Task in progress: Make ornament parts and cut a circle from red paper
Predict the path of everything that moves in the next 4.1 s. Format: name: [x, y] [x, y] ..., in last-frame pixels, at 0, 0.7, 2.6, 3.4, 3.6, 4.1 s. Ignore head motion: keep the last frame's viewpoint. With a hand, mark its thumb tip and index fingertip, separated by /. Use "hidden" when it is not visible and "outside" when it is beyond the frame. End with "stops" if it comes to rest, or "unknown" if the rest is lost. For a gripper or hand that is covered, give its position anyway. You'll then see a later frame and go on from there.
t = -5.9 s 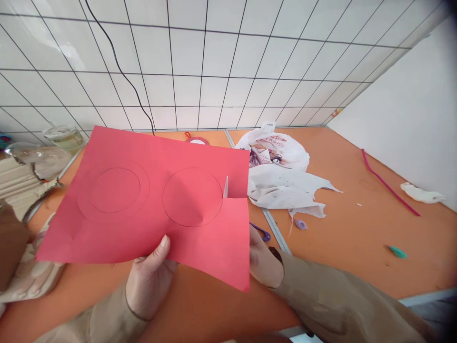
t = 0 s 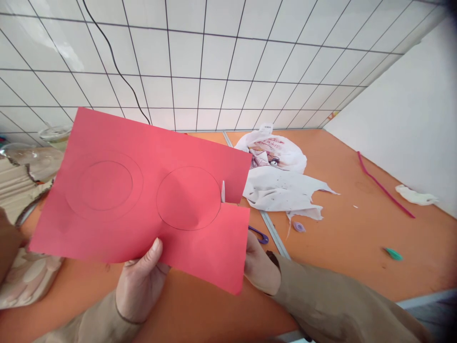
red paper sheet with drawn circles: [149, 192] [149, 191] [151, 188] [146, 182] stops
black-handled scissors: [224, 198] [223, 199] hidden [214, 197] stops
left hand: [161, 233]/[152, 210] [155, 233]/[154, 213] [150, 224]/[146, 208] [145, 218]/[140, 203] stops

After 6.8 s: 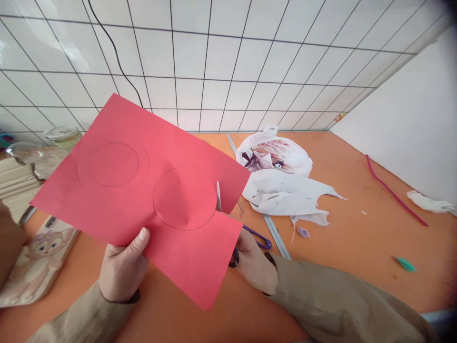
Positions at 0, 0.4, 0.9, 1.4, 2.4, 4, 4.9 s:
red paper sheet with drawn circles: [151, 185] [150, 185] [150, 184] [148, 181] [150, 183] [146, 184] [139, 181]
black-handled scissors: hidden [219, 209] [218, 212] [217, 214] [216, 218] [216, 222] [213, 225]
left hand: [145, 225]/[141, 210] [145, 224]/[141, 211] [144, 223]/[138, 210] [141, 220]/[133, 206] [141, 218]/[135, 207] [138, 223]/[132, 205] [132, 218]/[126, 203]

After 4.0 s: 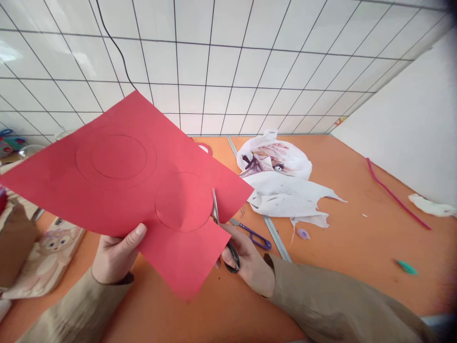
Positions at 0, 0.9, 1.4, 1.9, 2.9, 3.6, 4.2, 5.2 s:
black-handled scissors: [217, 220] [214, 223] [217, 225] [218, 226] [217, 223] [218, 225] [217, 226] [216, 229]
right hand: [221, 247]/[201, 239] [221, 251]/[200, 245] [223, 250]/[200, 242] [223, 249]/[199, 241] [221, 254]/[206, 242] [220, 254]/[204, 240] [221, 256]/[201, 241] [217, 254]/[201, 241]

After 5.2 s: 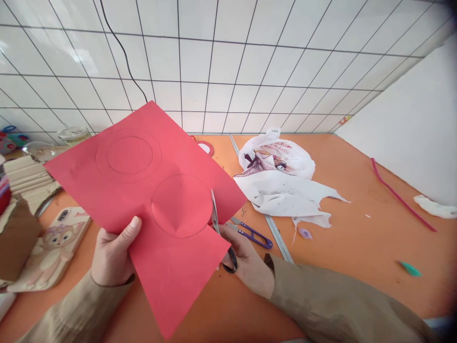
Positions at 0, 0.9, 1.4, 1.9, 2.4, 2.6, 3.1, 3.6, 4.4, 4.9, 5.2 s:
left hand: [147, 216]/[138, 206] [144, 215]/[137, 204] [143, 218]/[136, 206] [141, 216]/[134, 207] [142, 216]/[132, 205] [142, 216]/[133, 205] [141, 214]/[137, 207] [143, 210]/[141, 204] stops
right hand: [218, 252]/[202, 239] [220, 253]/[199, 239] [220, 254]/[202, 242] [219, 255]/[203, 242] [217, 255]/[205, 249] [216, 256]/[204, 250] [218, 257]/[202, 245] [218, 257]/[205, 246] [217, 254]/[203, 239] [217, 257]/[206, 246] [217, 259]/[205, 247]

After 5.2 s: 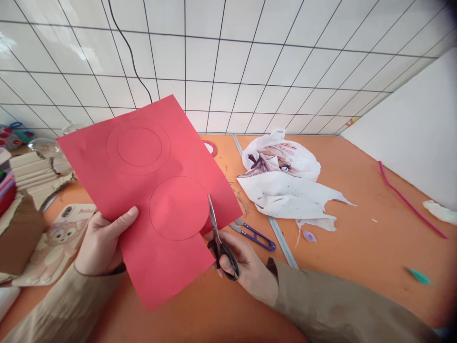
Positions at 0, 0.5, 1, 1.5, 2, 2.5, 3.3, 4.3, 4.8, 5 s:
right hand: [220, 260]/[208, 247] [220, 257]/[208, 248] [219, 255]/[206, 245] [221, 253]/[206, 247] [221, 254]/[205, 243] [221, 252]/[206, 243] [220, 256]/[204, 246] [220, 256]/[201, 241] stops

